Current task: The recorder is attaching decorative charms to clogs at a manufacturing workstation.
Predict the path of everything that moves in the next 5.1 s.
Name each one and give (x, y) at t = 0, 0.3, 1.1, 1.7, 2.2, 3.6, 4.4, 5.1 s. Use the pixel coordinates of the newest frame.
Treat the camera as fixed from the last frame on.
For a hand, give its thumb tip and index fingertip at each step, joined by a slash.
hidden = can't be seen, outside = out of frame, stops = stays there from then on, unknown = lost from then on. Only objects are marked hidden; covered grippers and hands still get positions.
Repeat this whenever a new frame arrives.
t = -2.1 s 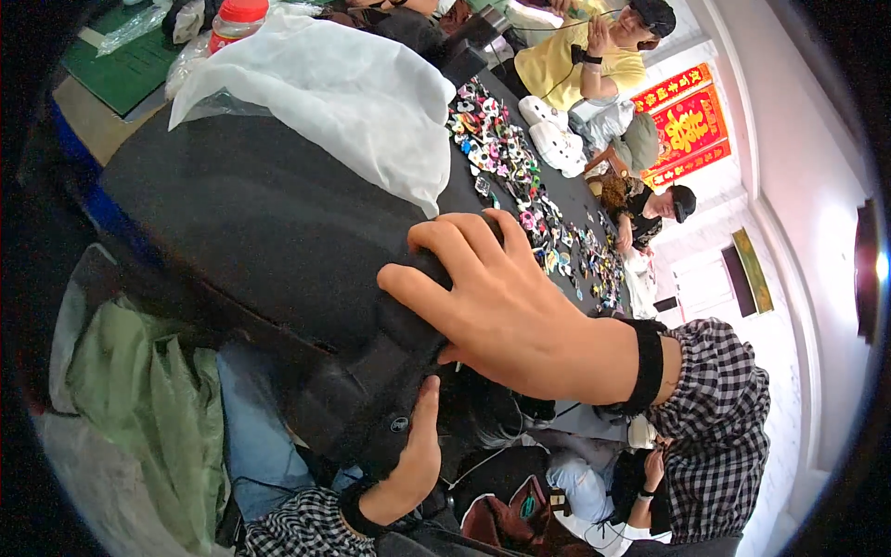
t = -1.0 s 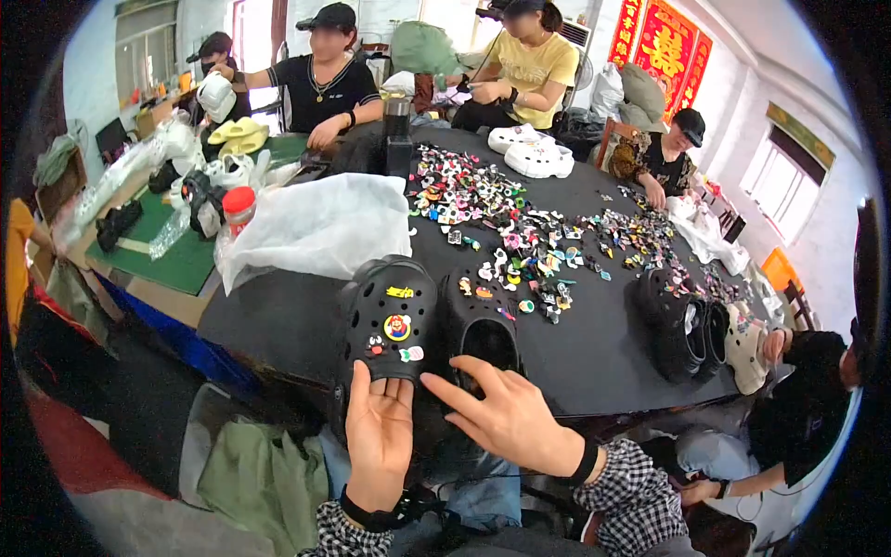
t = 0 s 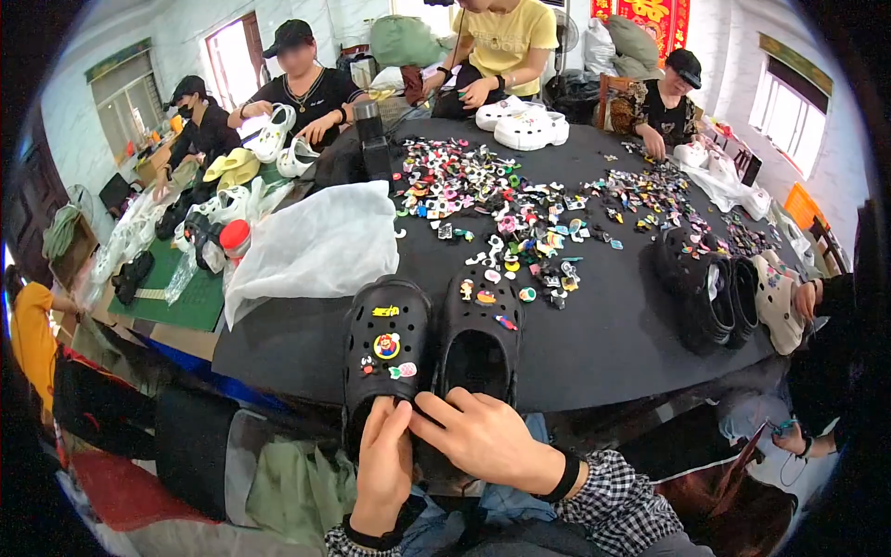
black clog with Mario charm: (386, 365) (382, 362) (384, 345) stops
left hand: (401, 402)/(409, 405) (393, 392)/(400, 394) (398, 377)/(391, 386) (418, 381)/(405, 345) (399, 377)/(390, 389) (463, 415)/(468, 365) (448, 368)/(469, 358) (433, 383)/(462, 370)
right hand: (438, 439)/(420, 417) (446, 446)/(425, 424) (443, 460)/(424, 438) (460, 458)/(450, 441) (450, 457)/(418, 435) (488, 466)/(488, 437) (528, 457)/(520, 443) (605, 245)/(598, 244)

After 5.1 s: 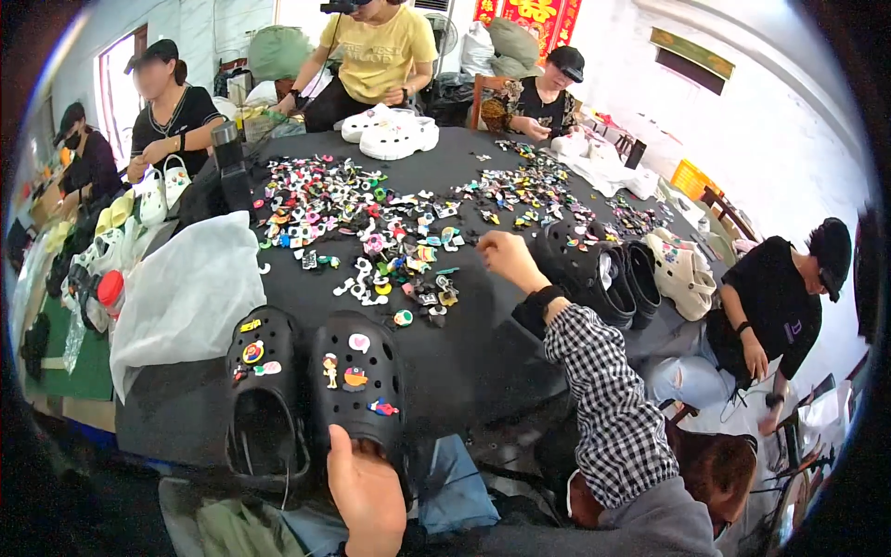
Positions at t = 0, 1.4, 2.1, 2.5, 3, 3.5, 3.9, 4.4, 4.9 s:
teal charm: hidden (455, 269) (375, 396) (358, 408) (455, 245) hidden hidden hidden hidden
left hand: (326, 434)/(352, 414) (339, 429)/(361, 400) (347, 437)/(360, 419) (348, 440)/(362, 421) (336, 437)/(361, 416) (326, 437)/(356, 407) (331, 444)/(356, 420) (337, 443)/(361, 415) (332, 449)/(351, 421)
right hand: (486, 250)/(478, 249) (469, 266)/(451, 256) (378, 399)/(369, 386) (363, 407)/(361, 393) (459, 252)/(459, 248) (431, 277)/(427, 267) (430, 283)/(425, 277) (429, 285)/(427, 277) (427, 262)/(428, 243)

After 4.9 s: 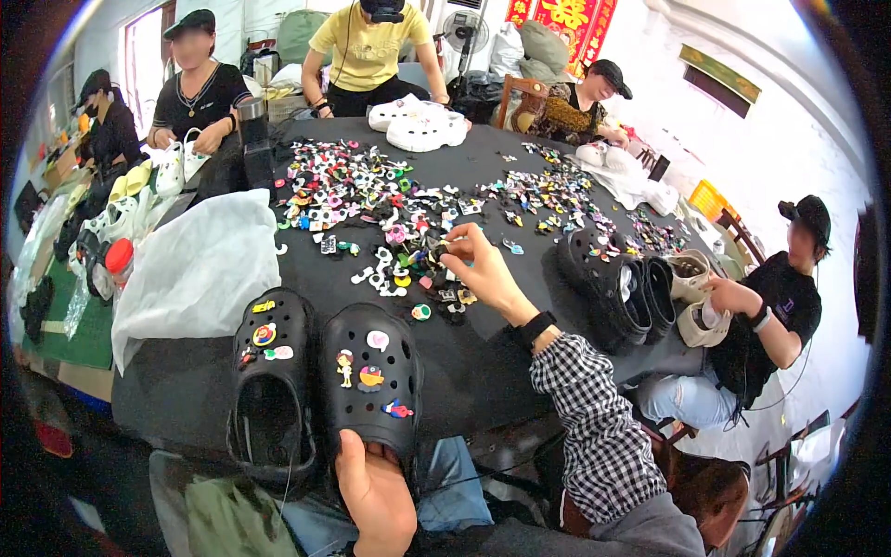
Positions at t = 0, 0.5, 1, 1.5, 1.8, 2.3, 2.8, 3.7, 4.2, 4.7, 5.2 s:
black clog with girl and heart charms: (372, 397) (372, 397) (372, 397) (374, 398) (370, 401) (372, 403) (370, 410) (372, 409) (376, 411) stops
pink charm: hidden hidden (439, 258) (437, 259) (458, 276) (383, 376) (373, 419) (387, 429) (396, 436) (397, 437) (398, 425)
left hand: (336, 440)/(357, 413) (341, 437)/(362, 407) (340, 435)/(364, 405) (343, 432)/(363, 404) (342, 431)/(365, 404) (365, 429)/(382, 419) (370, 434)/(386, 416) (372, 438)/(392, 420) (386, 447)/(399, 429) (383, 447)/(398, 434) (385, 440)/(399, 426)
right hand: (446, 257)/(448, 238) (468, 242)/(452, 237) (450, 268)/(449, 255) (451, 259)/(438, 258) (472, 269)/(452, 264) (400, 371)/(388, 360) (381, 406)/(374, 394) (391, 411)/(391, 400) (404, 430)/(405, 414) (414, 418)/(359, 389) (402, 413)/(333, 372)

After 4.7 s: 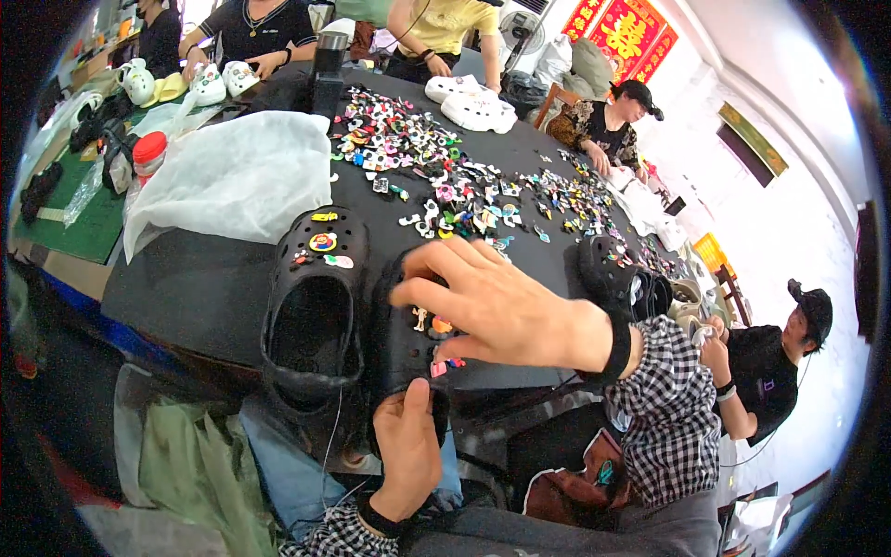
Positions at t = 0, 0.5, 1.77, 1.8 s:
left hand: (416, 381)/(430, 372) (420, 374)/(433, 364) (440, 372)/(431, 371) (440, 374)/(430, 371)
right hand: (456, 355)/(418, 311) (443, 349)/(382, 296) (448, 364)/(401, 304) (448, 365)/(401, 306)

